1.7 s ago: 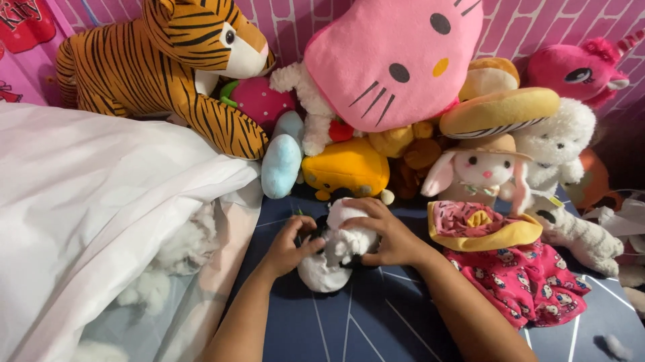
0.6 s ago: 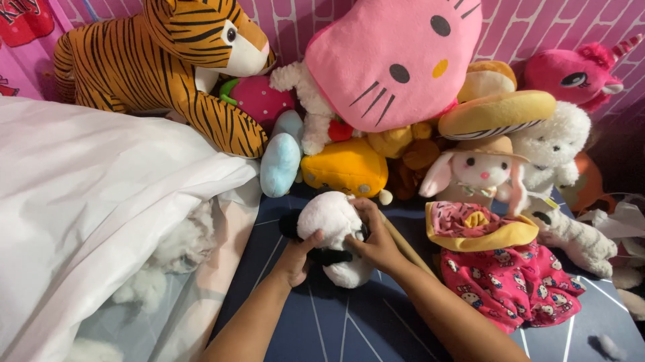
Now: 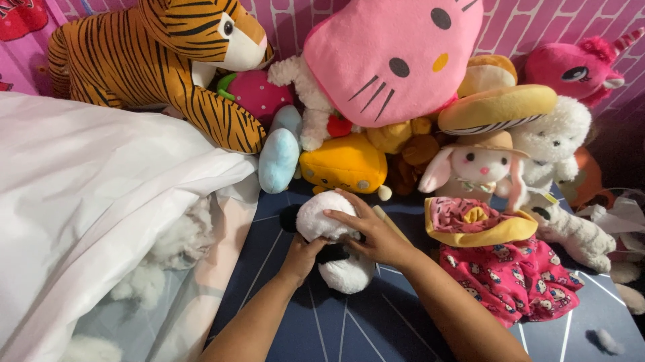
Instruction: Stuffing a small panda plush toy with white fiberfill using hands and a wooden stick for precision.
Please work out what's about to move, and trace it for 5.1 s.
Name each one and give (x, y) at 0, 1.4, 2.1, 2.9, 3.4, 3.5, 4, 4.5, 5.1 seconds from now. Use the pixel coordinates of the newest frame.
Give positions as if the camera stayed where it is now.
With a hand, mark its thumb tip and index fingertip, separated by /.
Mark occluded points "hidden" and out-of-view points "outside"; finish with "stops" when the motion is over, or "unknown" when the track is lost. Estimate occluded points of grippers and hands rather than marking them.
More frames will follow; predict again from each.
small black and white panda plush: (335, 242) (351, 262) stops
left hand: (335, 235)/(324, 213) (340, 280)/(330, 221) (346, 268)/(338, 238) (348, 263)/(345, 241) (349, 261)/(347, 244) (349, 262)/(345, 245) (350, 260)/(339, 245) stops
right hand: (339, 237)/(323, 211) (352, 240)/(331, 226) (347, 246)/(344, 235) (354, 251)/(342, 235) (353, 250)/(340, 240) (353, 254)/(338, 237) (349, 257)/(336, 230) (351, 264)/(334, 231) (353, 268)/(330, 226)

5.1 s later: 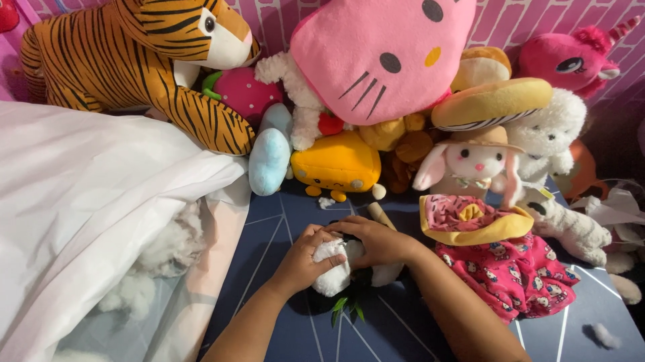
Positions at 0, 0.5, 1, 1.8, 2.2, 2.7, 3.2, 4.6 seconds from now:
right hand: (348, 269)/(325, 227) (346, 268)/(324, 225) (346, 261)/(319, 221) (344, 252)/(337, 238) (343, 247)/(336, 236) (341, 246)/(332, 232) (341, 248)/(332, 231) (347, 259)/(333, 233)

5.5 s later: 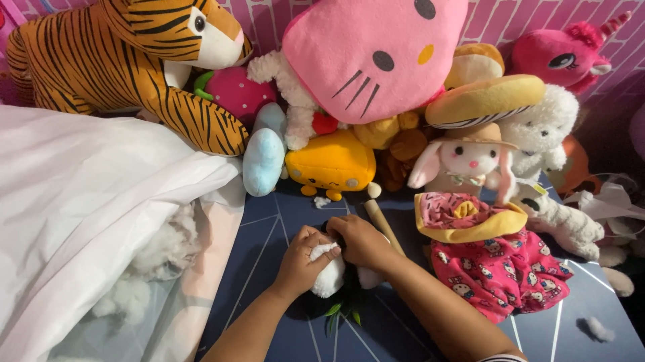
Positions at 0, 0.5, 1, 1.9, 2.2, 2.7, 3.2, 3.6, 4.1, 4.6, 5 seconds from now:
small black and white panda plush: (344, 266) (343, 265) (342, 266) (344, 265) (333, 247) (326, 244) (325, 242) (329, 239) (331, 248) (323, 239) (332, 249)
left hand: (339, 248)/(328, 251) (336, 248)/(329, 250) (338, 247)/(327, 251) (330, 242)/(325, 246) (320, 236)/(314, 230) (322, 243)/(315, 227) (320, 236)/(314, 228) (333, 251)/(318, 223) (301, 225)/(287, 202) (284, 213)/(288, 207) (303, 231)/(313, 228)
right hand: (345, 250)/(333, 238) (342, 252)/(332, 239) (337, 254)/(333, 236) (333, 248)/(324, 232) (342, 243)/(336, 206) (320, 249)/(324, 227) (339, 259)/(334, 210) (341, 226)/(344, 182) (348, 232)/(343, 201) (346, 225)/(348, 210) (349, 233)/(334, 188)

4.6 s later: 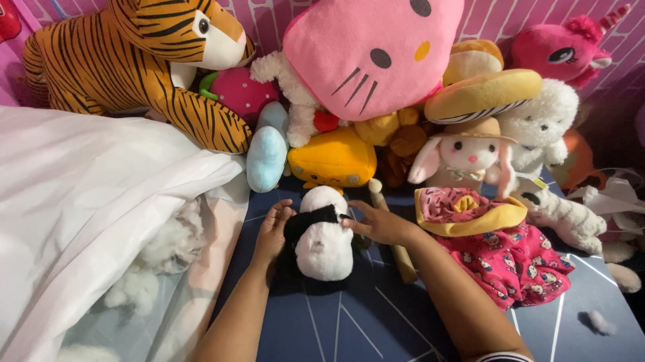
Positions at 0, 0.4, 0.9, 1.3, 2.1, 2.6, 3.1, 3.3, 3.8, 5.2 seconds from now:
small black and white panda plush: (324, 234) (332, 243) (335, 259) (322, 269) (329, 276) (327, 275) (321, 270) (327, 272) (325, 272) (323, 264)
left hand: (286, 209)/(290, 203) (304, 226)/(315, 224) (269, 241)/(311, 239) (310, 242)/(314, 222) (324, 254)/(323, 234) (321, 251)/(321, 232) (318, 240)/(323, 225) (319, 244)/(322, 227) (323, 246)/(325, 228) (308, 238)/(307, 215)
right hand: (345, 220)/(348, 205) (348, 227)/(332, 183) (360, 237)/(329, 210) (342, 245)/(308, 233) (338, 241)/(323, 231) (337, 245)/(319, 235) (334, 241)/(326, 230) (338, 243)/(326, 227) (337, 241)/(332, 235) (327, 239)/(314, 225)

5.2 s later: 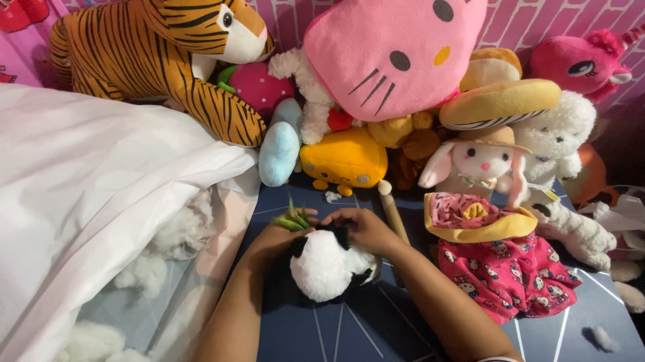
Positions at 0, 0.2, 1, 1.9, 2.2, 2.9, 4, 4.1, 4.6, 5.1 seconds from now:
small black and white panda plush: (330, 261) (329, 246) (329, 247) (334, 267) (335, 275) (335, 275) (342, 282) (344, 281) (369, 267) (360, 270)
clump of white fiberfill: hidden hidden (240, 212) (357, 215) (348, 211) (336, 216) (326, 211) stops
left hand: (316, 235)/(315, 212) (267, 211)/(257, 203) (229, 223)/(226, 223) (326, 236)/(310, 236) (321, 219)/(319, 196) (325, 212)/(321, 201) (333, 255)/(328, 254) (333, 256)/(336, 251) (343, 281)/(353, 234) (337, 290)/(350, 237)
right hand: (335, 238)/(323, 222) (347, 225)/(337, 208) (354, 201)/(351, 185) (374, 230)/(342, 204) (359, 208)/(359, 193) (393, 174)/(401, 163) (350, 257)/(342, 257) (357, 254)/(346, 239) (378, 242)/(364, 225) (368, 253)/(365, 237)

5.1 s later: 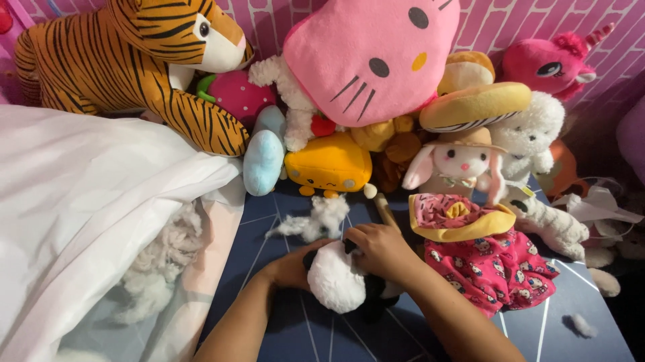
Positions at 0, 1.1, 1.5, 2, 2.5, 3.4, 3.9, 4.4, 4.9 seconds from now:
small black and white panda plush: (348, 277) (342, 282) (333, 275) (341, 283) (333, 282) (333, 281) (339, 285) stops
left hand: (326, 297)/(337, 242) (333, 267)/(338, 257) (330, 252)/(322, 261) (329, 266)/(334, 264) (325, 262)/(320, 266) (330, 256)/(337, 254) (320, 270)/(320, 275) (328, 265)/(334, 264) (317, 270)/(318, 275)
right hand: (355, 257)/(352, 242) (341, 255)/(332, 253) (337, 280)/(332, 279) (344, 257)/(324, 250) (342, 271)/(321, 269) (337, 250)/(323, 248) (337, 260)/(329, 257) (346, 274)/(317, 259) (339, 265)/(323, 257)

